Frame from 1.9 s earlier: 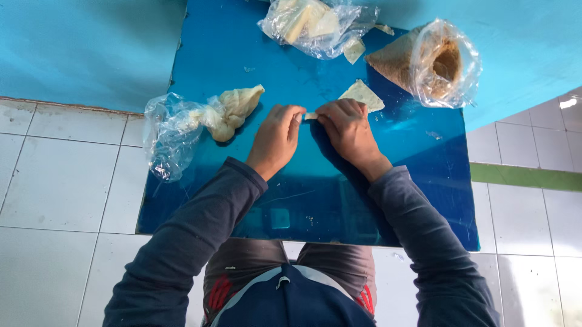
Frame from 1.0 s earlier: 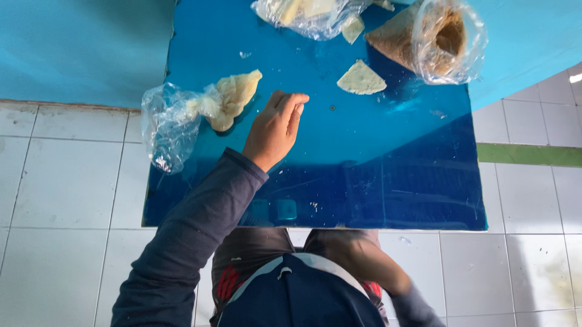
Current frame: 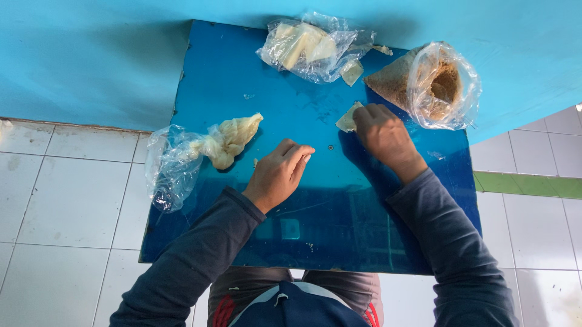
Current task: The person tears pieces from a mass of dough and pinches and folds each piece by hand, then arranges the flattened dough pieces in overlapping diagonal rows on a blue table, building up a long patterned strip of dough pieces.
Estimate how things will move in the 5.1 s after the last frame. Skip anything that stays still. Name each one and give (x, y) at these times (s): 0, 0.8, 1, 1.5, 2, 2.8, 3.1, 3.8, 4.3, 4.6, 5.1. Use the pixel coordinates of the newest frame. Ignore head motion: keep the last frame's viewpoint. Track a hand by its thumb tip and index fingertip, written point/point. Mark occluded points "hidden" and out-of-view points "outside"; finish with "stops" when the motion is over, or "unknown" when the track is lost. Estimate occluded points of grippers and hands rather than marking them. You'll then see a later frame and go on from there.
triangular dough wrapper: (352, 118) (364, 109) (371, 117) (319, 173) (331, 177) (335, 176) (334, 176) (334, 177) (331, 176) (326, 176) (322, 173)
clear plastic spoon: hidden hidden hidden hidden (454, 91) (463, 88) (465, 91) (465, 93) (469, 89) (388, 132) (338, 171)
left hand: (308, 157)/(310, 151) (312, 160)/(315, 153) (312, 161)/(315, 155) (311, 172)/(307, 157) (317, 177)/(318, 165) (321, 178)/(321, 163) (318, 175)/(317, 162) (317, 178)/(317, 165) (313, 178)/(312, 165) (310, 176)/(306, 164) (305, 173)/(304, 163)
right hand: (357, 120)/(358, 116) (366, 97)/(370, 98) (377, 97)/(378, 99) (338, 185)/(335, 180) (452, 108)/(460, 105) (478, 102)/(473, 89) (481, 100)/(479, 97) (484, 102)/(480, 100) (491, 101)/(484, 99) (415, 140)/(407, 137) (361, 177)/(348, 167)

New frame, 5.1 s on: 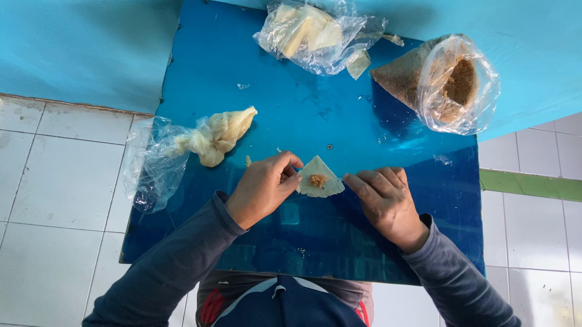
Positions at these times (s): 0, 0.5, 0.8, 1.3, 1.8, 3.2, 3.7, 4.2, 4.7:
triangular dough wrapper: (318, 179) (318, 179) (318, 180) (320, 180) (320, 178) (316, 171) (315, 171) (315, 166) (313, 166)
clear plastic spoon: (335, 181) (336, 179) (476, 102) (477, 109) stops
left hand: (300, 179)/(299, 167) (301, 179)/(300, 168) (301, 179)/(300, 168) (305, 179)/(306, 170) (308, 185)/(309, 174) (310, 188)/(309, 181) (311, 172)/(307, 168) (312, 171)/(310, 168) (311, 173)/(304, 169)
right hand: (360, 186)/(346, 176) (367, 186)/(351, 177) (501, 140)/(491, 133) (352, 200)/(346, 180) (338, 188)/(336, 179) (322, 205)/(318, 186) (322, 175)/(322, 170) (316, 179)/(318, 174) (316, 178)/(319, 170)

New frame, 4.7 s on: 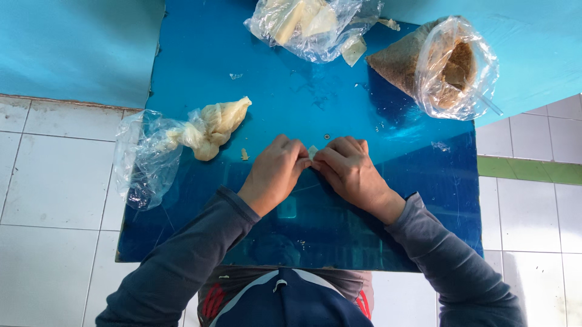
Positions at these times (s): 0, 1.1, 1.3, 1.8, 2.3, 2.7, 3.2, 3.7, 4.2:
triangular dough wrapper: (311, 155) (306, 140) (305, 158) (307, 143) outside hidden hidden hidden hidden
clear plastic bag of dough wrappers: (307, 25) (307, 25) (307, 25) (307, 25) (307, 25) (307, 25) (307, 25) (308, 22) (313, 44)
left hand: (309, 163)/(302, 159) (296, 143)/(295, 125) (293, 142)/(291, 125) (294, 142)/(294, 127) (291, 153)/(295, 140) (295, 163)/(299, 153) (304, 157)/(307, 145) (301, 148)/(302, 134) (276, 115)/(286, 98)
right hand: (315, 167)/(317, 159) (295, 163)/(307, 118) (299, 199)/(309, 147) (316, 156)/(311, 136) outside (293, 262)/(293, 249) (372, 220)/(353, 191) outside (304, 35)/(300, 30)

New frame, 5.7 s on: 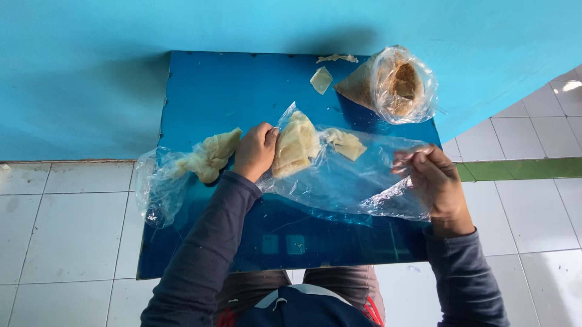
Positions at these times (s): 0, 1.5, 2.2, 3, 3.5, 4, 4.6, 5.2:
clear plastic bag of dough wrappers: (323, 163) (309, 155) (318, 160) (315, 174) (295, 175) (280, 140) (252, 75) (256, 74)
stack of dough wrappers: hidden (295, 152) (370, 181) (404, 213) stops
left hand: (283, 120)/(277, 126) (275, 117)/(275, 129) (288, 133)/(278, 131) (303, 191)/(306, 185) (253, 178)/(269, 173) (238, 130)/(234, 127) (243, 110)/(247, 103) (243, 90)/(243, 73)
right hand: (419, 156)/(412, 154) (298, 161)/(289, 151) (382, 189)/(380, 169) (376, 161)/(375, 144) (334, 167)/(336, 166) (336, 117)/(333, 112) (292, 102)/(291, 96) (296, 104)/(288, 85)

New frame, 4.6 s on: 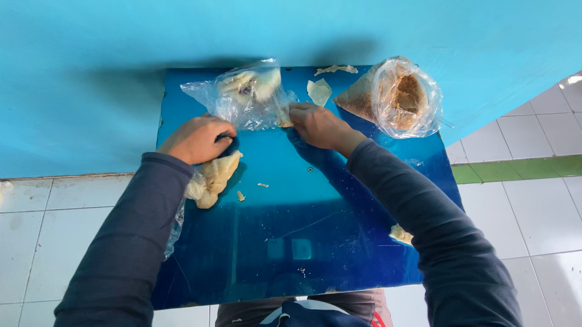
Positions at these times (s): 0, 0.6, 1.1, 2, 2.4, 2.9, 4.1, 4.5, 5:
stack of dough wrappers: (402, 235) (402, 235) (402, 235) (345, 194) (285, 178) (275, 150) (261, 166) (270, 172) (290, 156)
left hand: (238, 136)/(242, 128) (238, 113)/(238, 95) (270, 214)/(269, 184) (295, 205)/(296, 187) (279, 182)/(285, 171) (241, 164)/(265, 159) (231, 162)/(254, 152) (252, 168)/(266, 158) (264, 175)/(270, 171)
right hand: (289, 124)/(288, 118) (294, 127)/(285, 106) (437, 236)/(439, 203) (351, 204)/(347, 174) (285, 182)/(278, 152) (287, 168)/(283, 147) (263, 122)/(243, 104) (285, 182)/(283, 148) (297, 166)/(300, 151)

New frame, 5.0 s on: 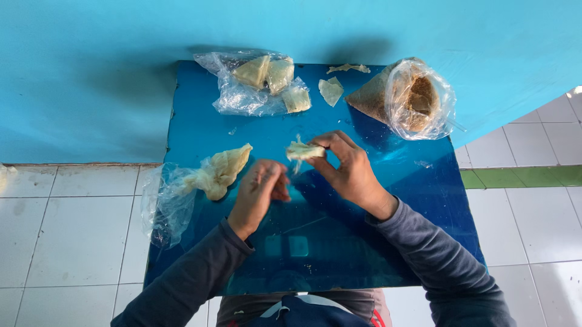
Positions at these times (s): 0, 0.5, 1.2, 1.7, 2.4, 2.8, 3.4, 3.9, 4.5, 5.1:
stack of dough wrappers: (305, 152) (283, 164) (290, 172) (305, 196) (295, 177) (298, 173) (298, 181) (292, 167) (273, 178) (269, 175)
thin torn dough sheet: hidden hidden hidden hidden hidden hidden (300, 169) (317, 137) (329, 125) (302, 134)
left hand: (278, 169)/(283, 166) (268, 164)/(280, 157) (286, 175)/(291, 158) (301, 191)/(306, 181) (275, 172)/(291, 160) (281, 176)/(293, 159) (284, 175)/(296, 164) (274, 171)/(282, 158) (254, 168)/(269, 161) (249, 165)/(265, 159)
right hand: (312, 162)/(315, 147) (292, 199)/(289, 167) (297, 176)/(296, 167) (300, 167)/(296, 161) (313, 134)/(312, 126) (294, 183)/(298, 170) (310, 167)/(305, 169) (335, 122)/(330, 122) (343, 113)/(338, 112) (304, 149)/(298, 141)

